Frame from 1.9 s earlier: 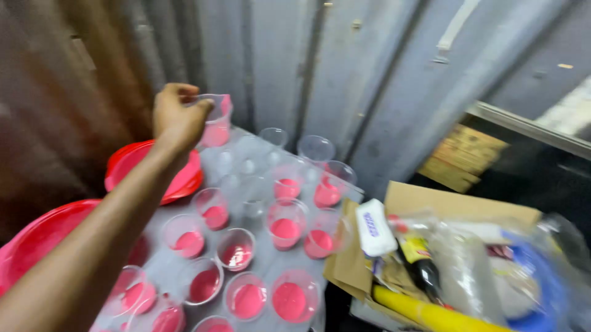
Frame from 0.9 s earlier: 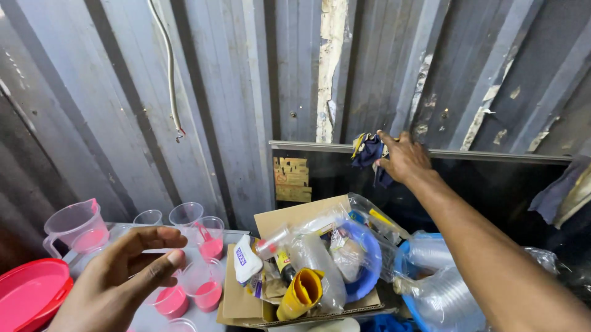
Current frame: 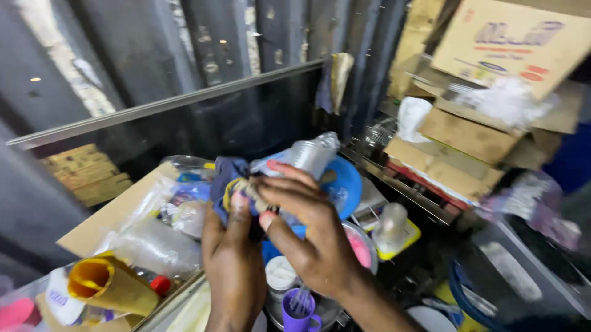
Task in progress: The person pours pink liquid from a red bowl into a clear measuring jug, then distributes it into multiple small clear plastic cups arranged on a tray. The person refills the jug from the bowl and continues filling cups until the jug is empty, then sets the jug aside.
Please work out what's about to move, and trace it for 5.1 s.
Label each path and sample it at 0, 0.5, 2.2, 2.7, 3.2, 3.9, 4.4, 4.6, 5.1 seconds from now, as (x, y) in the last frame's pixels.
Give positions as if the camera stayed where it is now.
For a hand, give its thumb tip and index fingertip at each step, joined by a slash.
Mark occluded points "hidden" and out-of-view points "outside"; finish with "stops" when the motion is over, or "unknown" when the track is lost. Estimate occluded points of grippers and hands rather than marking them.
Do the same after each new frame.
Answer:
navy, yellow and cream cloth: (236, 189) (315, 301) (184, 58) (199, 153) hidden hidden hidden hidden hidden
left hand: (241, 199)/(238, 178) (291, 270)/(310, 274) (194, 60)/(181, 53) (247, 129)/(236, 123) (228, 112)/(206, 97) (438, 310)/(441, 290) outside outside outside
right hand: (264, 216)/(252, 187) (323, 293)/(306, 257) (360, 218)/(352, 227) (427, 316)/(423, 315) outside outside outside outside outside

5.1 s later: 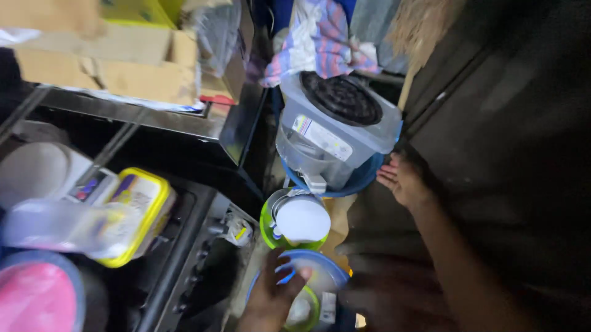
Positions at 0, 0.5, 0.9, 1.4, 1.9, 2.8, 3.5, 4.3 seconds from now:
clear jug with wavy pattern: hidden hidden hidden (354, 168) (373, 163) (327, 199) (294, 230) (255, 300)
translucent lidded storage box: (338, 124) (328, 119) (330, 118) (337, 109) (337, 106) (334, 118) (331, 125) (331, 125)
left hand: (308, 274)/(289, 251) (365, 179)/(355, 170) (351, 171)/(351, 169) (352, 169)/(360, 164) (364, 192)/(371, 188) (321, 248)/(321, 248) (289, 276)/(292, 276) outside
right hand: (393, 153)/(387, 164) (378, 129)/(379, 142) (377, 126)/(380, 135) (379, 107)/(380, 110) (378, 110)/(378, 111) (374, 142)/(381, 143) (311, 221)/(318, 222) (338, 180)/(340, 177)

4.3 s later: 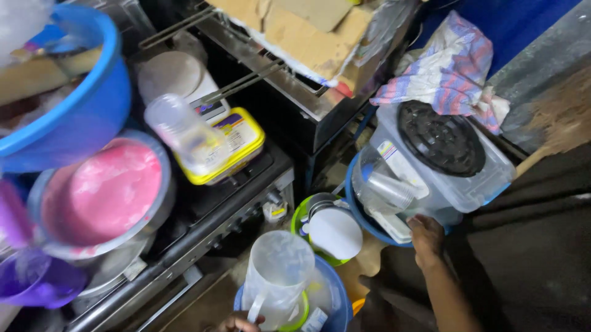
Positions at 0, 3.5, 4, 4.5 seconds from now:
clear jug with wavy pattern: (278, 275) hidden outside outside
right hand: (410, 217)/(413, 215) outside unknown

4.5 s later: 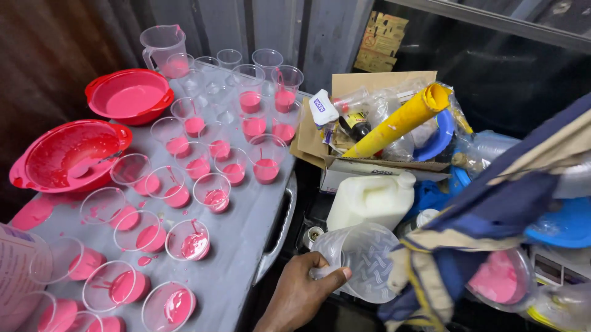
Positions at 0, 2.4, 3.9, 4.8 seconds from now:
navy, yellow and cream cloth: (480, 217) (378, 273) (388, 273) (364, 315)
clear jug with wavy pattern: (360, 261) (400, 276) (383, 265) (368, 252)
left hand: (348, 269)/(324, 281) outside/(392, 320) outside/(397, 306) (334, 236)/(349, 232)
right hand: outside/(577, 115) outside (394, 271)/(379, 241) (370, 312)/(358, 291)

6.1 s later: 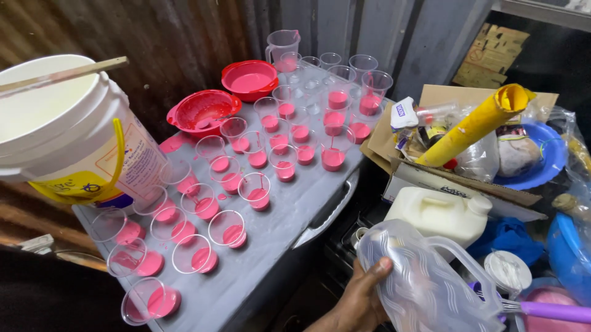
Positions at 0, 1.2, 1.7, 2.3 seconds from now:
navy, yellow and cream cloth: hidden (391, 272) (422, 256) (429, 240)
clear jug with wavy pattern: (425, 281) (388, 256) (406, 243) (394, 243)
left hand: (386, 260)/(378, 247) (339, 227)/(356, 230) (363, 264)/(339, 250) (380, 275)/(374, 276)

